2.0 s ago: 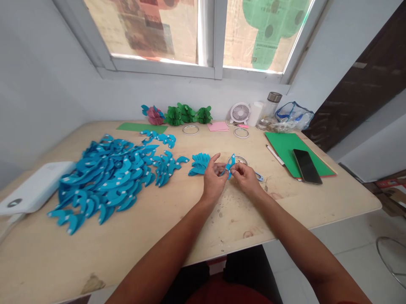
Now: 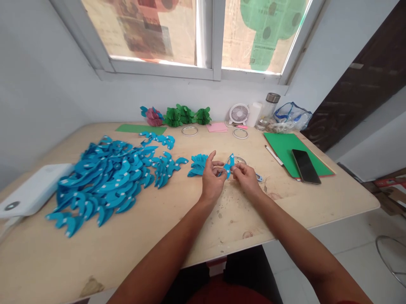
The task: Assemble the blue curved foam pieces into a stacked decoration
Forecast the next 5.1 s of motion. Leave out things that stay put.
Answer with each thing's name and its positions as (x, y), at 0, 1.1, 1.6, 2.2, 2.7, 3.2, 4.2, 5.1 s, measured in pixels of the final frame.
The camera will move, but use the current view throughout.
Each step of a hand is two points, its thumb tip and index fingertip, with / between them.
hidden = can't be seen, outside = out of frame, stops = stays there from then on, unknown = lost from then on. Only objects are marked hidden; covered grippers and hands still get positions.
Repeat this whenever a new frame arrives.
blue curved foam piece with white dots: (229, 167) (231, 167) (230, 170) (229, 171) (230, 173) (232, 170) (204, 157) (144, 169)
left hand: (227, 172)/(215, 152) (228, 171)/(221, 155) (227, 169)/(218, 155) (229, 170)/(218, 155) (230, 171)/(219, 154) (233, 172)/(222, 154) (201, 162)/(192, 147) (143, 175)/(135, 160)
right hand: (232, 168)/(233, 172) (231, 173)/(232, 174) (231, 173)/(233, 174) (230, 175)/(232, 177) (234, 165)/(235, 172) (239, 163)/(238, 169) (243, 165)/(239, 163) (236, 172)/(231, 170)

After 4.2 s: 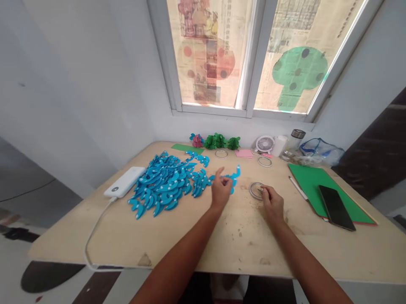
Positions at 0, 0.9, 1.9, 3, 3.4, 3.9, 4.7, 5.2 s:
blue curved foam piece with white dots: (233, 178) (190, 181) hidden hidden hidden hidden hidden hidden
blue curved foam piece with white dots: hidden hidden (230, 186) (239, 191) (236, 196) (239, 201) (233, 196) (237, 195)
left hand: (231, 182)/(224, 169) (189, 185)/(186, 173) (228, 193)/(233, 179) (238, 182)/(230, 170) (239, 184)/(235, 175) (244, 192)/(245, 184) (237, 184)/(232, 177) (239, 185)/(238, 186)
right hand: (265, 191)/(261, 188) (258, 197)/(253, 194) (256, 198)/(251, 196) (240, 187)/(240, 192) (247, 184)/(244, 185) (248, 184)/(246, 186) (237, 194)/(238, 196) (240, 192)/(240, 194)

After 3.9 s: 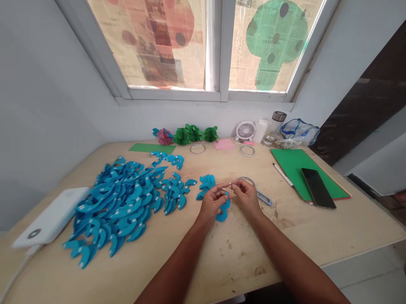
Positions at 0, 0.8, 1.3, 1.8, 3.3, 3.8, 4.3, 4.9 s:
blue curved foam piece with white dots: (224, 209) (217, 203) (221, 201) (225, 199) (225, 201) (225, 201) (226, 202) (227, 194)
left hand: (229, 197)/(229, 185) (220, 188)/(213, 179) (223, 190)/(221, 190) (225, 194)/(227, 195) (226, 196)/(228, 198) (225, 195)/(226, 199) (227, 194)/(229, 196) (226, 194)/(227, 194)
right hand: (232, 186)/(231, 187) (221, 200)/(222, 201) (224, 196)/(225, 198) (228, 192)/(228, 194) (228, 194)/(229, 196) (229, 192)/(228, 196) (228, 192)/(229, 194) (253, 179)/(250, 180)

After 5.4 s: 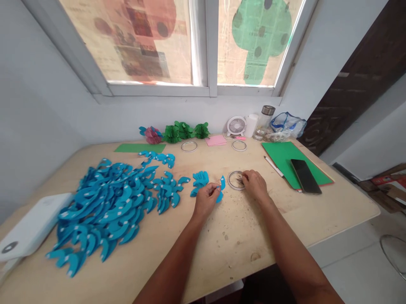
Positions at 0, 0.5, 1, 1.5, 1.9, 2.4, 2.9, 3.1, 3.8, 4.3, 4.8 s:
left hand: (220, 189)/(222, 190) (221, 190)/(222, 190) (221, 190)/(221, 191) (220, 187)/(220, 187) (216, 183)/(216, 180) (219, 185)/(219, 184) (220, 186)/(219, 187) (218, 185)/(217, 186) (221, 186)/(220, 188) stops
right hand: (244, 177)/(242, 177) (243, 178)/(241, 179) (244, 177)/(242, 179) (243, 170)/(242, 172) (230, 182)/(226, 181) (226, 185)/(219, 185) (226, 186)/(220, 185) (226, 186)/(220, 186) (225, 186)/(219, 186) (225, 186)/(220, 186) (225, 188)/(223, 188)

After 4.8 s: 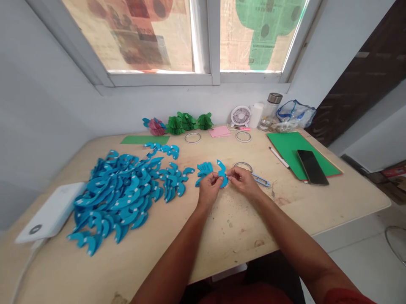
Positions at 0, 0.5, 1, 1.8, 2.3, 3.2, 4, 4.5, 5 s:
right hand: (229, 178)/(227, 178) (230, 179)/(226, 179) (228, 178)/(224, 179) (228, 179)/(224, 180) (228, 178)/(225, 180) (227, 179)/(224, 180) (229, 175)/(227, 176) (231, 174)/(231, 176) (250, 168)/(247, 168)

